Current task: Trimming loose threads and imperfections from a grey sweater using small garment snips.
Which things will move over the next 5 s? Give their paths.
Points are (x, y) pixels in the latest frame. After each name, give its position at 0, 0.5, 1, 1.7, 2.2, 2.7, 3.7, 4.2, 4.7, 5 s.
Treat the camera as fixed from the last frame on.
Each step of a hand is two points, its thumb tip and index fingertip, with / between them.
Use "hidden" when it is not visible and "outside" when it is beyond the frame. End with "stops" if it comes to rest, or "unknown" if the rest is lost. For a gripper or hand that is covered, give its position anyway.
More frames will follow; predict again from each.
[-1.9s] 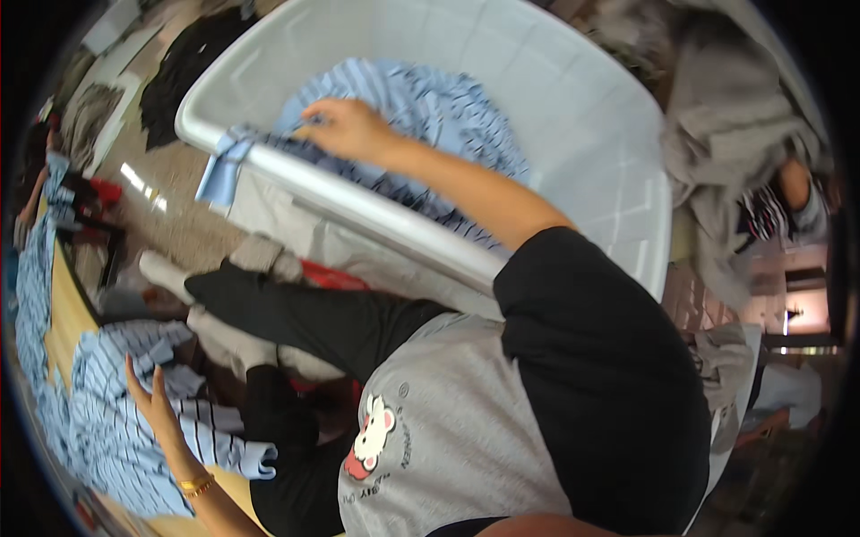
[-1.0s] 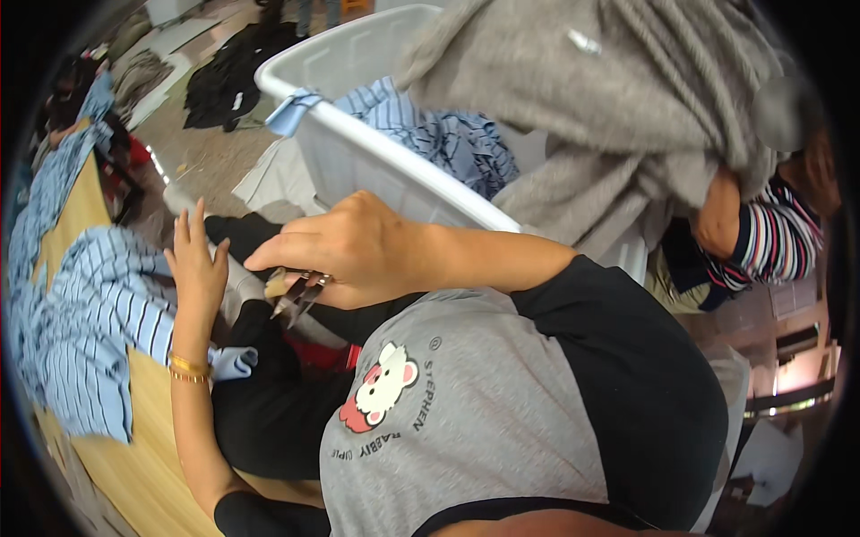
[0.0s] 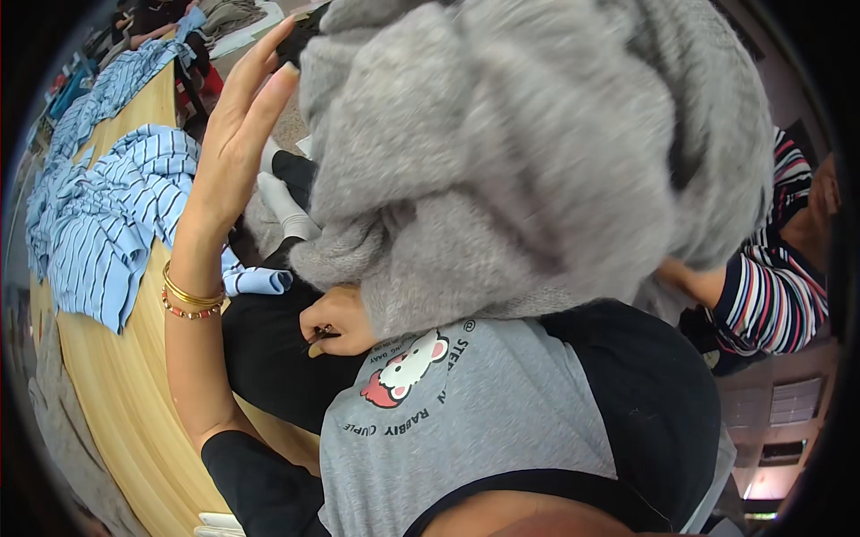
small black thread snips: (327, 333) (319, 417) (282, 467) (394, 130) (387, 131) outside hidden outside (419, 203) (440, 227)
grey knit sweater with jewelled buttons: (524, 161) (482, 169) (422, 191) (453, 176) (429, 182) (348, 186) (356, 23) (399, 59) (384, 107) (406, 127)
left hand: (287, 80)/(291, 29) (441, 131)/(462, 22) (303, 212)/(305, 163) (304, 277)/(306, 233) (253, 123)/(247, 101) (234, 120)/(234, 112) outside outside (331, 99)/(322, 91) (328, 80)/(327, 73)
right hand: (325, 348)/(312, 340) (562, 139)/(537, 128) (296, 487)/(291, 491) (344, 153)/(299, 115) (356, 134)/(338, 116) unknown

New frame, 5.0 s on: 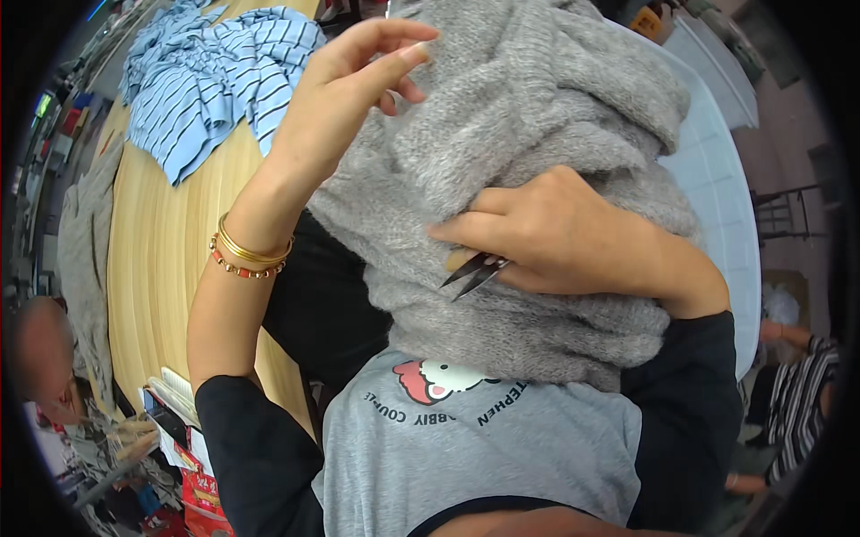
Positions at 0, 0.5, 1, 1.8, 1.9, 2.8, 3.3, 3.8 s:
small black thread snips: (478, 270) (622, 142) (580, 86) (581, 19) (580, 18) hidden hidden (554, 117)
grey knit sweater with jewelled buttons: (531, 128) (503, 157) (492, 152) (508, 137) (509, 131) (499, 161) (492, 148) (478, 165)
left hand: (431, 55)/(439, 44) (434, 68)/(448, 64) (411, 59)/(429, 61) (449, 88)/(452, 73) (442, 80)/(452, 66) (414, 120)/(428, 106) (343, 91)/(391, 47) (376, 125)/(394, 114)
right hand: (497, 253)/(446, 225) (555, 148)/(523, 99) (552, 141)/(567, 57) (543, 7)/(559, 34) (545, 4)/(567, 38) outside/(587, 33) (572, 3)/(592, 57) (505, 132)/(510, 61)

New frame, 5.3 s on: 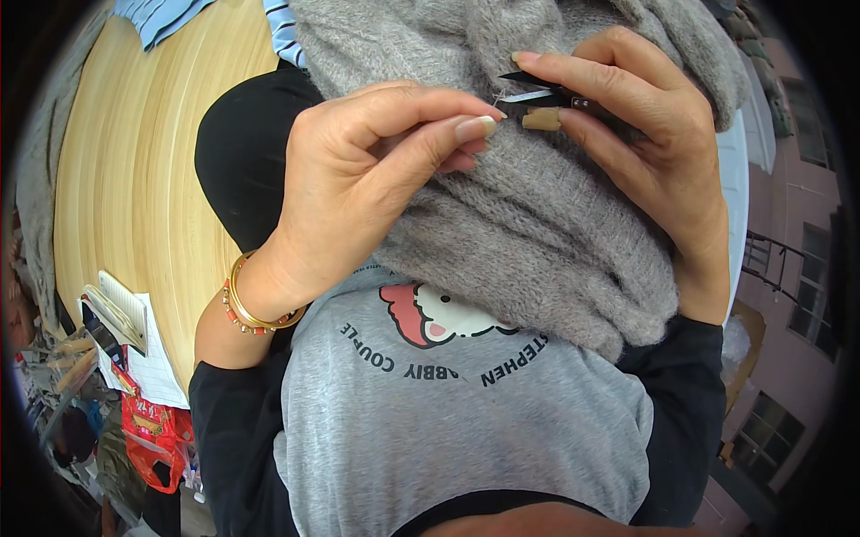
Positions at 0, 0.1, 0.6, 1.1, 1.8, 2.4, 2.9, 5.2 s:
small black thread snips: (548, 94) (548, 93) (537, 97) (660, 55) (725, 23) hidden hidden hidden
grey knit sweater with jewelled buttons: (511, 121) (519, 121) (525, 88) (547, 32) (672, 82) (621, 151) (496, 111) (166, 83)
left hand: (465, 129)/(486, 115) (470, 131)/(489, 121) (491, 143)/(516, 136) outside (540, 21)/outside (557, 429)/(587, 381) (557, 403)/(575, 336) unknown
right hand: (566, 118)/(529, 59) (565, 122)/(530, 64) (579, 115)/(543, 70) (627, 66)/(615, 1) unknown

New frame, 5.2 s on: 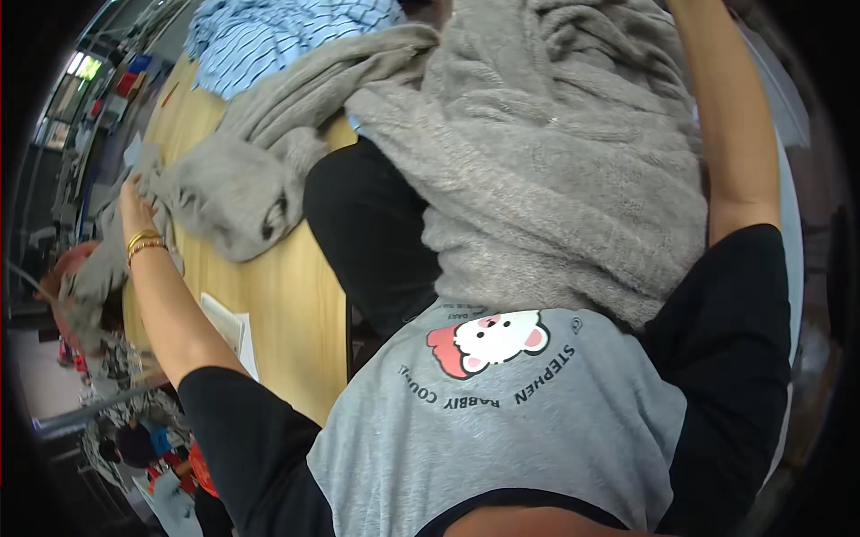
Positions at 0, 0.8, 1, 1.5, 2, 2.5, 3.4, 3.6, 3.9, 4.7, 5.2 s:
small black thread snips: hidden hidden hidden (631, 98) (584, 23) outside (531, 21) (525, 23) (533, 18) (513, 14) (510, 20)
grey knit sweater with jewelled buttons: (255, 161) (312, 121) stops
grey knit sweater with jewelled buttons: (558, 168) (567, 187) (566, 187) (568, 192) (520, 144) (500, 111) (498, 98) (496, 104) (502, 107) (492, 98) (492, 108)
left hand: (143, 176)/(146, 185) (482, 126)/(489, 91) (513, 108)/(522, 86) (536, 111)/(536, 109) (337, 35)/(361, 26) (379, 36)/(385, 39) (460, 37)/(467, 21) (457, 34)/(466, 32) (437, 20)/(450, 24) (455, 26)/(467, 16) (449, 28)/(459, 29)

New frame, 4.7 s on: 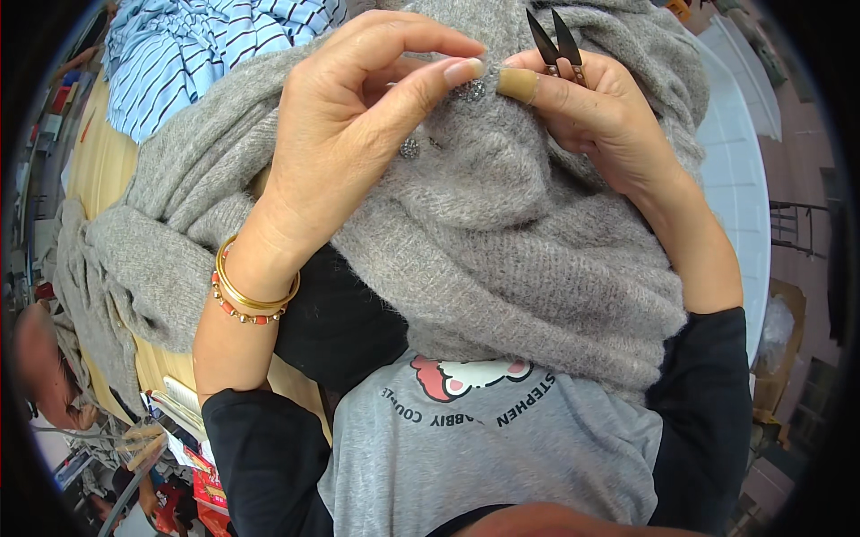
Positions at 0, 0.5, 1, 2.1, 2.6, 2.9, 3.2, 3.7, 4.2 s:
small black thread snips: (558, 50) (545, 55) (517, 74) (530, 84) (683, 37) (690, 75) (660, 73) (655, 69) (592, 54)
grey knit sweater with jewelled buttons: (511, 208) (507, 219) (497, 218) (480, 241) (518, 213) (523, 215) (530, 224) stops
left hand: (459, 67)/(479, 46) (447, 70)/(461, 67) (433, 50)/(451, 53) (467, 45)/(482, 52) (438, 33)/(472, 52) (475, 113)/(502, 81) (480, 136)/(509, 61) (465, 90)/(474, 74) (432, 47)/(445, 32)
right hand: (523, 86)/(495, 83) (514, 89)/(489, 85) (550, 81)/(500, 70) (535, 91)/(507, 56) (652, 68)/(638, 54) (650, 99)/(639, 85) (644, 98)/(620, 64) (633, 90)/(619, 74) (576, 75)/(566, 50)

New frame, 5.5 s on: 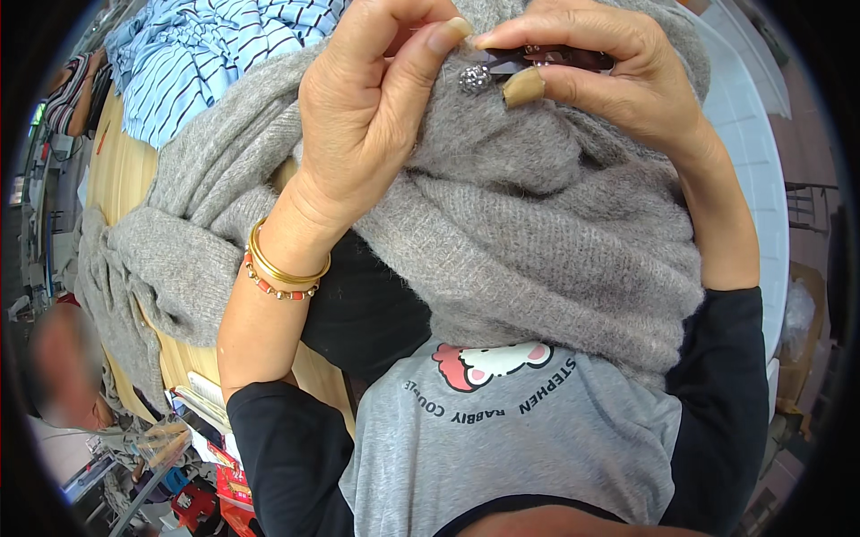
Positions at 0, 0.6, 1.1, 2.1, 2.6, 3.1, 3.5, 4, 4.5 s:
small black thread snips: (527, 59) (521, 71) (503, 70) outside (589, 6) (496, 40) (505, 49) (503, 57) (500, 69)
grey knit sweater with jewelled buttons: (531, 201) (533, 207) (515, 207) (526, 190) (522, 189) (515, 192) (516, 190) (509, 194) (517, 198)
left hand: (454, 39)/(467, 18) (471, 21)/(473, 19) (413, 63)/(434, 56) (426, 40)/(457, 43) (427, 40)/(436, 47) (430, 36)/(440, 22) (428, 40)/(438, 28) (445, 30)/(445, 36) (461, 29)/(463, 39)
right hand: (545, 90)/(500, 29) (545, 96)/(506, 42) (558, 113)/(522, 51) (578, 0)/(585, 20) (563, 27)/(564, 28) (522, 63)/(491, 35) (508, 73)/(482, 44) (508, 83)/(477, 47) (538, 91)/(526, 74)

